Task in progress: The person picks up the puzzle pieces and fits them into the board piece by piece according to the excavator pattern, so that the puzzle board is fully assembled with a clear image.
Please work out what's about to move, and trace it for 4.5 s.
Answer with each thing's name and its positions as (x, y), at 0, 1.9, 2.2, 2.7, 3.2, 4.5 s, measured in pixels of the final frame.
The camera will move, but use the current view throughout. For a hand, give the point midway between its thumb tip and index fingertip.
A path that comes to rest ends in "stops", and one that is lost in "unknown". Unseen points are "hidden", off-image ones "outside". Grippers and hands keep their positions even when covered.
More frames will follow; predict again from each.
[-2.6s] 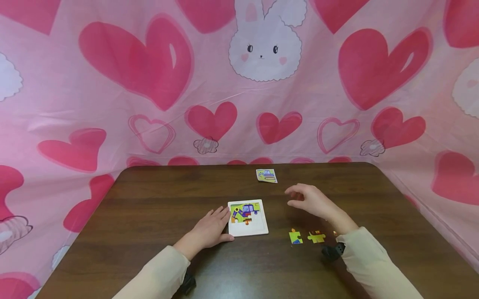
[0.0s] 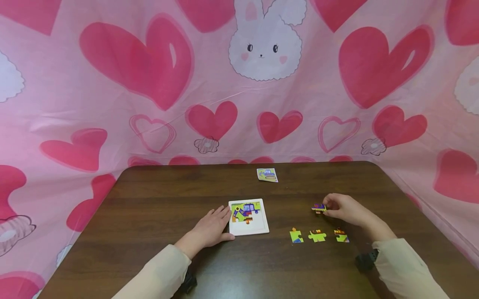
purple and red puzzle piece: (319, 208) (255, 213) stops
right hand: (326, 212) (260, 218) (257, 221) (258, 221) (264, 218) (301, 243)

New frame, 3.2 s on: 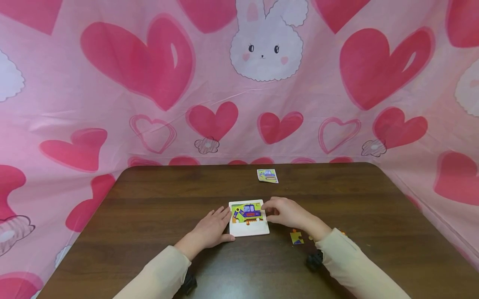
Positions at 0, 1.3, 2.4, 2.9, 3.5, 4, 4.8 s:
green puzzle piece with blue corner: (296, 238) (296, 238) (286, 229) (262, 225) (241, 227) (238, 228) (236, 228)
right hand: (264, 218) (302, 244) (293, 234) (267, 229) (247, 230) (243, 231) (239, 233)

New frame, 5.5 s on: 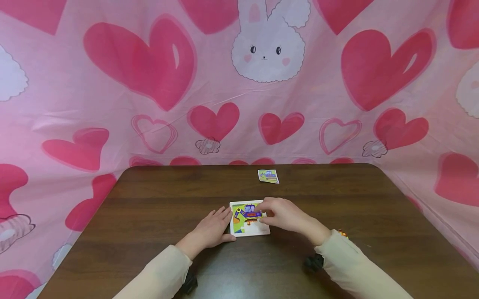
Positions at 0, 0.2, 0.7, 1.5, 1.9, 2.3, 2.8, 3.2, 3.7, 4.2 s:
green puzzle piece with side tabs: (319, 237) (319, 237) (319, 237) (319, 239) (319, 239) (319, 239) (310, 230) (292, 223) (265, 221) (253, 225)
right hand: (257, 220) (267, 219) (298, 223) (322, 240) (324, 243) (324, 243) (317, 234) (298, 227) (271, 225) (257, 229)

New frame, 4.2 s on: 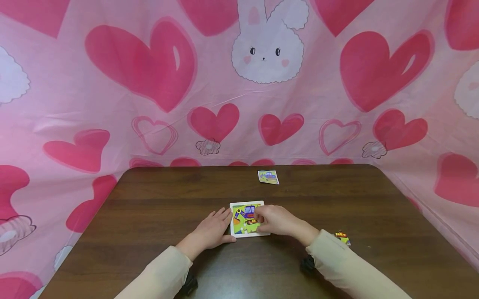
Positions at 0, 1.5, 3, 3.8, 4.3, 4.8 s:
right hand: (257, 229) (250, 237) (321, 219) (348, 243) (348, 243) unknown

